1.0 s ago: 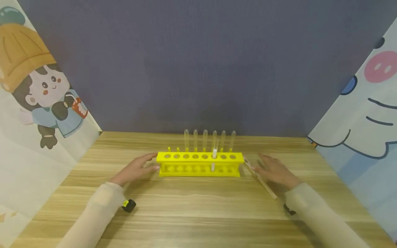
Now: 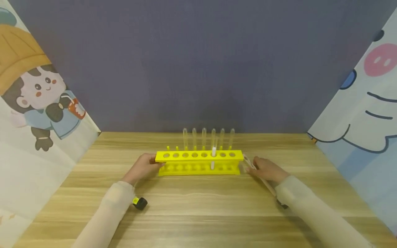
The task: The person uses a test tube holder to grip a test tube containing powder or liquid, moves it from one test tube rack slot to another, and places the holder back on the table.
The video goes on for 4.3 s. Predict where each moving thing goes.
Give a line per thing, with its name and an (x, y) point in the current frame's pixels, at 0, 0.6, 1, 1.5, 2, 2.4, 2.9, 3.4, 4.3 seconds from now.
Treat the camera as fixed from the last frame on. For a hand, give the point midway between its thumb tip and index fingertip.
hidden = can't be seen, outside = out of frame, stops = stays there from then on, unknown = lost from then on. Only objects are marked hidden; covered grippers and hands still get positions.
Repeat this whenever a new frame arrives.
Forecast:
wooden test tube holder: (256, 171) (254, 168) (255, 161) (258, 154) (259, 149) (258, 148) (253, 148) (247, 145) (235, 135)
right hand: (254, 171) (256, 173) (259, 167) (261, 158) (262, 155) (263, 156) (259, 156) (253, 151) (242, 143)

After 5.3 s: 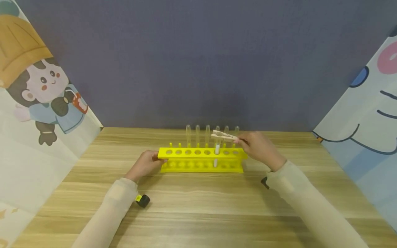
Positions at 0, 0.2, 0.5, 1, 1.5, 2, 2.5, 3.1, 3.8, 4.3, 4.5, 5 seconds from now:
wooden test tube holder: (232, 138) (231, 139) (231, 141) (230, 146) (230, 146) (233, 136) (234, 128) (236, 130) (236, 126) (236, 124) stops
test tube with white powder: (217, 149) (217, 149) (217, 149) (217, 149) (216, 152) (221, 143) (222, 135) (222, 136) (223, 132) (223, 130) stops
left hand: (168, 161) (167, 161) (168, 161) (166, 162) (166, 162) (172, 156) (174, 153) (172, 155) stops
right hand: (240, 146) (239, 147) (240, 149) (239, 154) (238, 155) (241, 144) (242, 135) (242, 137) (242, 134) (242, 131) (242, 130) (244, 128)

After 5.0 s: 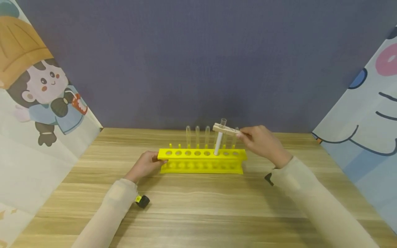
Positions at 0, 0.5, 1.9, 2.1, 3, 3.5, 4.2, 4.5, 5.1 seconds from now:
wooden test tube holder: (234, 132) (235, 128) (226, 128) (225, 129) (223, 132) (223, 135) (221, 138) (221, 139) (221, 142)
test tube with white powder: (220, 137) (220, 134) (212, 134) (211, 135) (210, 139) (209, 141) (208, 145) stops
right hand: (241, 139) (241, 135) (233, 136) (233, 137) (231, 141) (228, 142) (227, 146) stops

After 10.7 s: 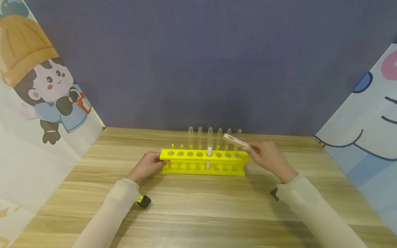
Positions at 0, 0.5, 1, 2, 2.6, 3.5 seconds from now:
wooden test tube holder: (243, 143) (253, 146) (260, 147) (262, 154) (259, 163) (256, 170)
right hand: (248, 152) (256, 150) (262, 152) (267, 160) (264, 166) (261, 172)

